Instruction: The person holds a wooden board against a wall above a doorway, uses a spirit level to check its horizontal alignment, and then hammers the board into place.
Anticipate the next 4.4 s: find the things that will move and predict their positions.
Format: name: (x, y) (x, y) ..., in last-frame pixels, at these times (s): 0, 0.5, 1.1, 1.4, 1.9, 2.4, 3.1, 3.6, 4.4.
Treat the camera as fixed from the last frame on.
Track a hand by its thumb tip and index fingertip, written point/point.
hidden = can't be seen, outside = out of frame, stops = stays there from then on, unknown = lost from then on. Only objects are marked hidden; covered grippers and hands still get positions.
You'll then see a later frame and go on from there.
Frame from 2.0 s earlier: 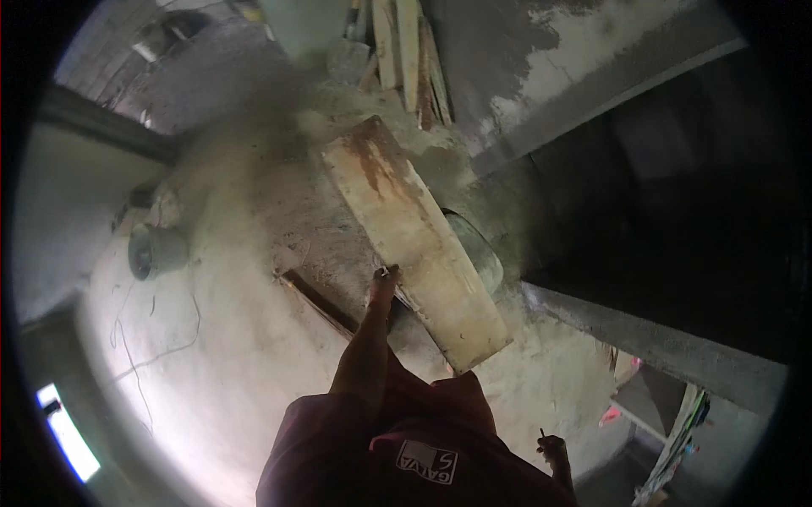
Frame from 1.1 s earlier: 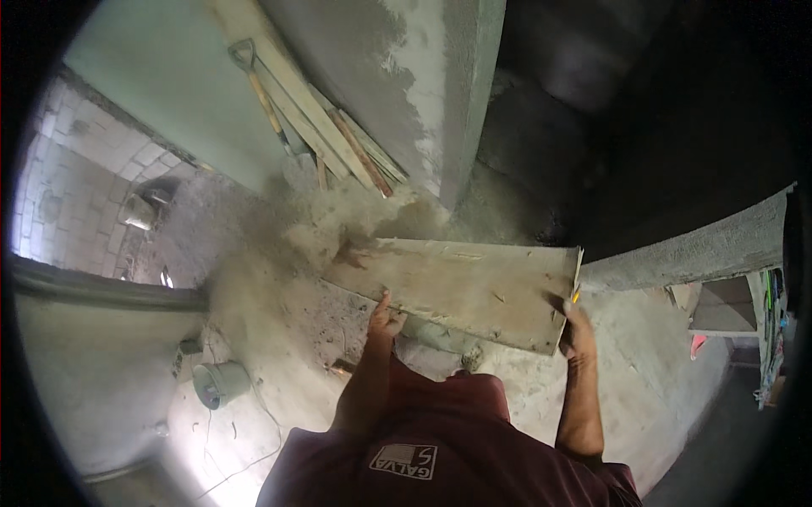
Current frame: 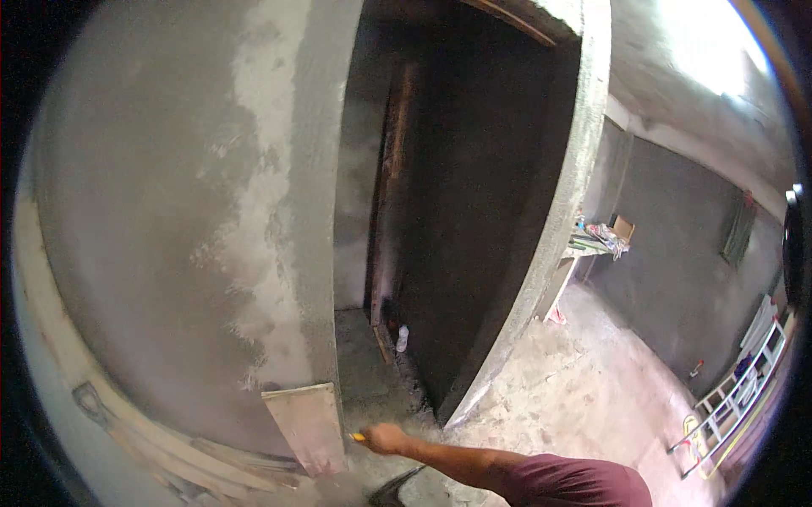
yellow pencil: (359, 437) (432, 469) (520, 491) (605, 372) (619, 109) (607, 67) stops
left hand: (291, 478)/(300, 481) (256, 485)/(258, 489) (336, 215)/(296, 168) (343, 187)/(308, 152) (304, 199)/(292, 167) (318, 207)/(292, 175) (222, 124)/(172, 116) (252, 81)/(204, 87) (259, 102)/(213, 103)
right hand: (361, 442)/(365, 439) outside (517, 498)/(515, 503) (616, 352)/(600, 367) (618, 108)/(613, 102) (603, 62)/(599, 64) (594, 52)/(592, 55) (593, 50)/(588, 50) (595, 54)/(589, 57)

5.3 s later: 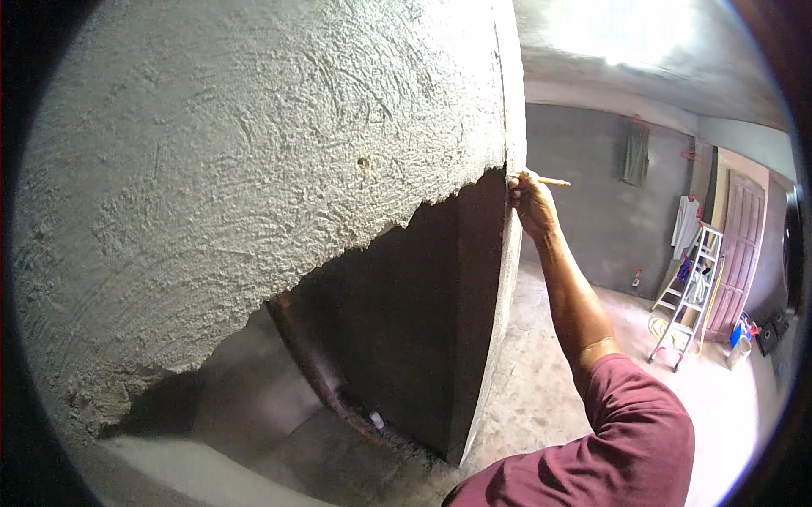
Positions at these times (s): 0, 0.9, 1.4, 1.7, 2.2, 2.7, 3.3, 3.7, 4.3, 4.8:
yellow pencil: (539, 180) (539, 181) (540, 182) (538, 184) (538, 185) (554, 186) (477, 208) (484, 184) (449, 277) (421, 409)
right hand: (526, 172)/(520, 176) (528, 173)/(520, 178) (526, 174)/(518, 176) (522, 175)/(513, 180) (523, 174)/(515, 176) (542, 179)/(531, 182) (507, 205)/(505, 202) (501, 187)/(505, 181) (459, 250)/(444, 238) (424, 416)/(425, 418)

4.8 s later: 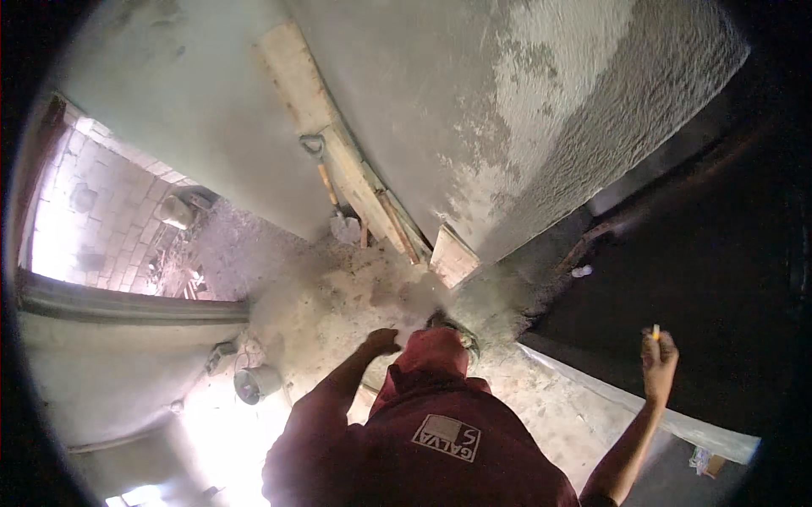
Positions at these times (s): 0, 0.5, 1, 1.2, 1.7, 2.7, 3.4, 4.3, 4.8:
yellow pencil: (656, 335) (597, 328) (539, 364) (519, 374) (478, 393) hidden hidden hidden (429, 468)
long narrow wooden plank: (362, 190) (362, 190) (362, 190) hidden hidden (350, 179) (353, 175) (451, 401) (447, 475)
left hand: (401, 351)/(395, 335) (301, 183)/(306, 166) (362, 169)/(362, 157) (370, 181)/(367, 175) (373, 165)/(368, 161) (349, 173)/(346, 168) (350, 175)/(355, 171) (455, 399)/(456, 392) (429, 457)/(456, 462)
right hand: (648, 337)/(644, 337) (591, 330)/(589, 331) (536, 357)/(533, 363) (502, 377)/(502, 380) (473, 390)/(474, 396) (475, 394)/(473, 398) (465, 382)/(464, 389) (411, 366)/(418, 367) (445, 478)/(443, 470)

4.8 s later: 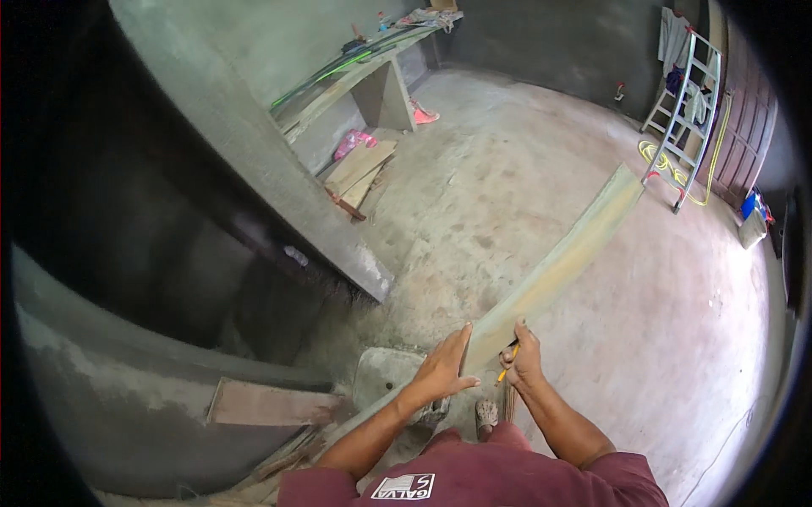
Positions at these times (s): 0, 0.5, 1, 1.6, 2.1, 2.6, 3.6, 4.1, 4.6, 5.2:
yellow pencil: (507, 363) (513, 277) (488, 178) (441, 103) (384, 73) (278, 98) hidden hidden (386, 94) (400, 182)
long narrow wooden plank: (501, 323) (505, 243) (475, 178) (425, 119) (377, 157) (395, 186) (422, 185) (447, 181) (486, 199) (521, 249)
yellow spirit level: hidden (250, 122) (250, 122) (250, 122) (250, 122) (250, 122) (242, 135) (265, 88) (351, 108) (360, 214)
left hand: (477, 376)/(466, 324) (480, 284)/(466, 269) (444, 199)/(453, 211) (439, 139)/(414, 133) (406, 145)/(396, 152) (413, 166)/(408, 179) (420, 134)/(424, 144) (451, 122)/(458, 135) (493, 139)/(494, 153) (524, 172)/(528, 192)
right hand: (517, 322)/(507, 333) (511, 236)/(506, 249) (477, 148)/(475, 159) (434, 104)/(436, 108) (376, 75)/(379, 79) (279, 100)/(278, 99) (255, 129)/(255, 129) (266, 91)/(264, 94) (364, 108)/(374, 107) (366, 201)/(389, 205)

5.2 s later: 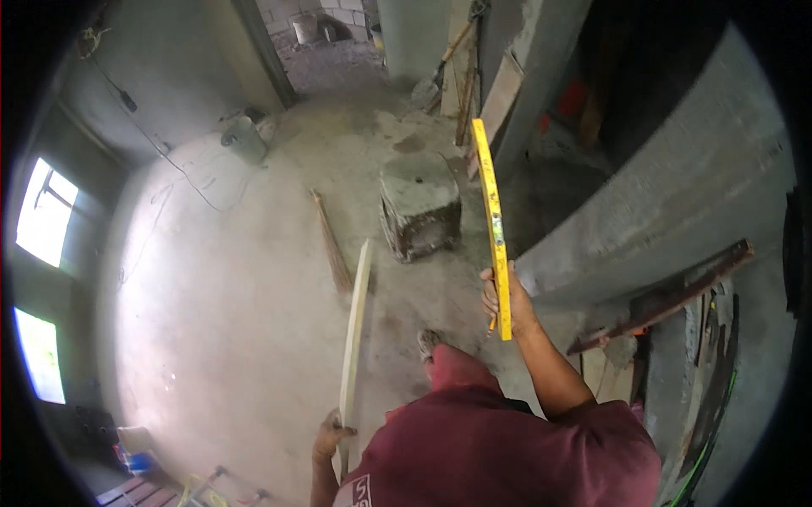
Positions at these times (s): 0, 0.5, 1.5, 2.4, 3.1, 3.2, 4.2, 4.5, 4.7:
yellow pencil: (492, 322) (417, 213) hidden hidden hidden hidden hidden hidden hidden
long narrow wooden plank: (351, 355) (299, 267) (421, 121) (500, 55) (561, 74) (563, 76) (723, 92) hidden hidden
yellow spirit level: (496, 228) (440, 138) (477, 91) (374, 111) (360, 145) (361, 143) (147, 32) hidden hidden
left hand: (355, 432)/(349, 411) (273, 321)/(275, 308) (351, 129)/(366, 123) (483, 49)/(511, 59) (605, 67)/(615, 83) (614, 65)/(622, 83) unknown
right hand: (515, 264)/(485, 279) (453, 163)/(431, 168) (447, 116)/(456, 118) (351, 112)/(360, 133) (336, 122)/(336, 131) (336, 120)/(337, 130) (188, 156)/(176, 221) unknown

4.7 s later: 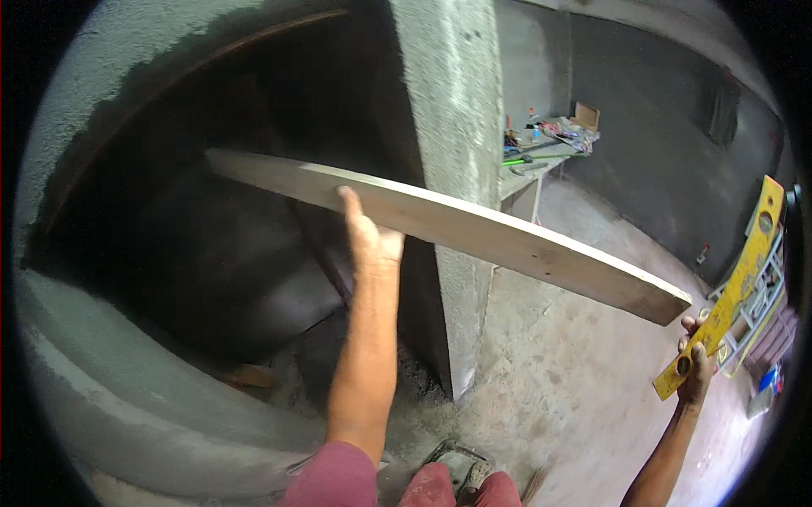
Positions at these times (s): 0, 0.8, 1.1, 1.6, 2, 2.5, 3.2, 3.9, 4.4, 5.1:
long narrow wooden plank: (438, 218) (471, 124) (501, 86) (514, 90) (529, 90) (529, 81) (527, 84) (544, 111) (552, 110) (570, 124)
yellow spirit level: (733, 294) hidden hidden hidden hidden hidden hidden hidden (558, 5) (563, 30)
left hand: (346, 189)/(372, 179) (341, 124)/(380, 115) (360, 82)/(387, 117) (383, 75)/(396, 114) (389, 78)/(405, 105) (390, 67)/(402, 90) (415, 67)/(407, 77) (415, 77)/(403, 84) (421, 76)/(408, 83) (416, 78)/(400, 86)

